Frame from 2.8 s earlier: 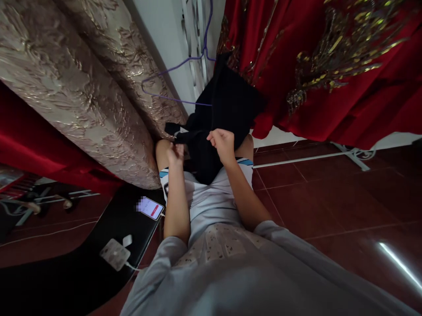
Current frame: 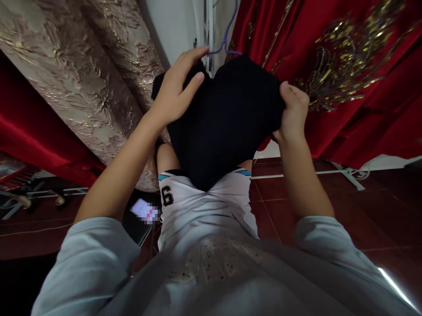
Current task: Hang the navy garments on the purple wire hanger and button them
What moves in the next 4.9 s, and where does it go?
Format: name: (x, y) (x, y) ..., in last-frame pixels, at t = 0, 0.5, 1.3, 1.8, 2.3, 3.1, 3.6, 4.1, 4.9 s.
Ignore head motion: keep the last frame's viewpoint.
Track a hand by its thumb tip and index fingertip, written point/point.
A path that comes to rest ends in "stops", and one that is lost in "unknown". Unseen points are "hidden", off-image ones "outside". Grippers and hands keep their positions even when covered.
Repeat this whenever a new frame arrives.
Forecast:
navy garment: (218, 118) (170, 167) (209, 134) (208, 131) (208, 131) (205, 123) (206, 126) (206, 159) (207, 152)
purple wire hanger: (223, 52) (173, 139) (201, 79) stops
left hand: (208, 78)/(206, 50) (172, 130)/(172, 134) (201, 150)/(195, 154) (204, 153)/(197, 156) (199, 164)/(191, 158) (212, 136)/(209, 126) (146, 84)/(144, 89) (182, 137)/(183, 140) (174, 157)/(170, 159)
right hand: (281, 82)/(272, 96) (218, 135)/(215, 128) (271, 98)/(268, 99) (205, 171)/(207, 172) (205, 168)/(203, 173) (209, 89)/(210, 107) (200, 135)/(198, 142) (210, 145)/(208, 142) (215, 115)/(221, 121)

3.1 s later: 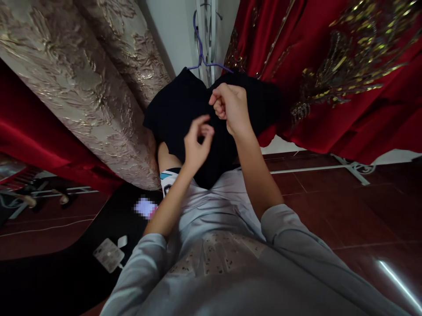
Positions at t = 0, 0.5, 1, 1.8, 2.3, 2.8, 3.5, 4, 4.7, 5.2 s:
navy garment: (208, 118) (209, 121) (208, 156) (210, 149) (203, 147) (203, 144) (213, 129) (215, 125) (216, 109) (196, 184)
purple wire hanger: (203, 67) (203, 67) (203, 67) (203, 67) (203, 67) (203, 67) (202, 69) (197, 63) (190, 51) (182, 125)
left hand: (215, 132)/(212, 122) (144, 78)/(143, 83) (183, 133)/(185, 137) (175, 154)/(171, 156) (156, 122)/(154, 129) (156, 137)/(155, 139) (170, 89)/(169, 86) (164, 68)/(160, 87) (172, 83)/(166, 88) (204, 101)/(201, 113)
right hand: (212, 81)/(213, 101) (203, 131)/(200, 139) (213, 141)/(211, 138) (218, 110)/(224, 116) (225, 105)/(229, 114) (230, 103)/(234, 111) (269, 86)/(268, 80) unknown

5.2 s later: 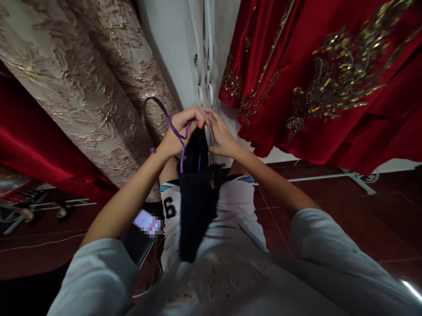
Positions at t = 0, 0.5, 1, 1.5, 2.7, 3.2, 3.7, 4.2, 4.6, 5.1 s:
navy garment: (196, 197) (201, 153) (205, 132) (209, 144) (212, 139) (211, 137) (209, 135) (219, 153) (215, 168) (206, 156)
purple wire hanger: (183, 145) (216, 106) (228, 79) (214, 85) (214, 91) stops
left hand: (204, 121)/(201, 131) (167, 134)/(181, 145) (180, 145)/(180, 139) (178, 155)/(177, 152) (214, 168)/(213, 172) (220, 154)/(220, 149) (161, 98)/(161, 105) (192, 148)/(193, 152) (205, 171)/(199, 178) (163, 129)/(168, 129)
right hand: (203, 147)/(203, 116) (247, 137)/(254, 116) (250, 117)/(267, 97) (256, 122)/(263, 95) (211, 159)/(212, 166) (214, 102)/(217, 120) (204, 139)/(208, 147) (211, 156)/(214, 148) (215, 142)/(211, 139) (230, 127)/(235, 131)

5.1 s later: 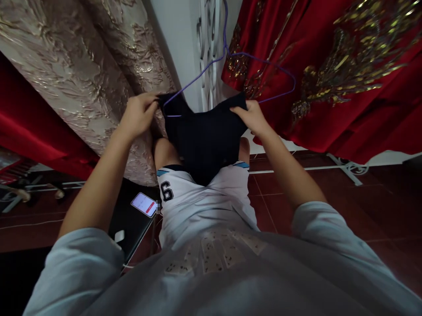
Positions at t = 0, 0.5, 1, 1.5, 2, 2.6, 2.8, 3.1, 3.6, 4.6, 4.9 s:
navy garment: (204, 140) (199, 146) (199, 141) (218, 122) (214, 120) (199, 152) (172, 165) (175, 153) (206, 116) (210, 123) (209, 123)
purple wire hanger: (228, 77) (228, 77) (228, 79) (213, 57) (216, 60) (171, 98) (153, 107) (159, 112) (205, 65) stops
left hand: (159, 108)/(164, 109) (155, 100)/(149, 107) (181, 89)/(181, 90) (181, 70)/(175, 68) (177, 81)/(170, 83) (172, 72)/(187, 90) (167, 107)/(170, 114) (159, 111)/(156, 111) (199, 131)/(202, 118) (206, 148)/(200, 141) (206, 150)/(199, 140)
right hand: (230, 110)/(235, 115) (225, 113)/(228, 118) (220, 118)/(219, 121) unknown

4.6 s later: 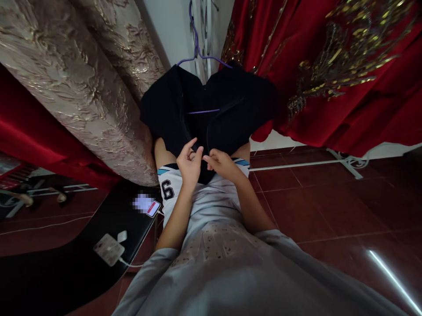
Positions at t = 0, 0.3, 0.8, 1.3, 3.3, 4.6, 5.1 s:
navy garment: (208, 121) (207, 121) (207, 119) (205, 116) (198, 133) (212, 111) (179, 161)
purple wire hanger: (199, 65) (199, 65) (199, 65) (199, 65) (199, 65) (198, 49) (154, 94)
left hand: (204, 146)/(198, 139) (204, 148)/(197, 138) (208, 156)/(207, 153) (211, 142)/(213, 136) (154, 109)/(151, 112) (177, 79)/(171, 72) (177, 87)/(174, 96)
right hand: (203, 157)/(210, 162) (206, 158)/(208, 158) (206, 146)/(210, 155) (208, 67)/(206, 90) (222, 103)/(230, 110) (316, 35)/(267, 76) (198, 136)/(194, 112)

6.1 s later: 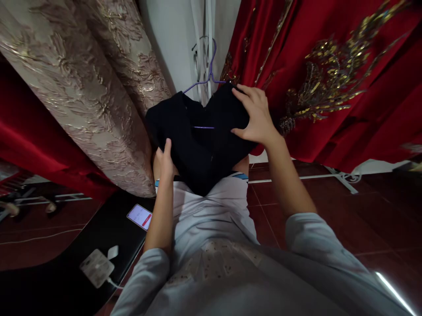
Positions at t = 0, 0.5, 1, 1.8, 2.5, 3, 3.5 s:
navy garment: (201, 140) (206, 135) (207, 133) (207, 138) (206, 140) (205, 136) (217, 149)
left hand: (169, 138)/(168, 135) (178, 153)/(167, 147) (211, 165)/(206, 166) (216, 107)/(210, 105) (210, 108)/(204, 109) (172, 87)/(168, 91) (186, 139)/(188, 145)
right hand: (228, 127)/(234, 91) (209, 158)/(213, 165) (207, 158)/(209, 169) (216, 97)/(215, 113) (209, 108)/(208, 120) (206, 127)/(205, 136) (232, 144)/(226, 141)

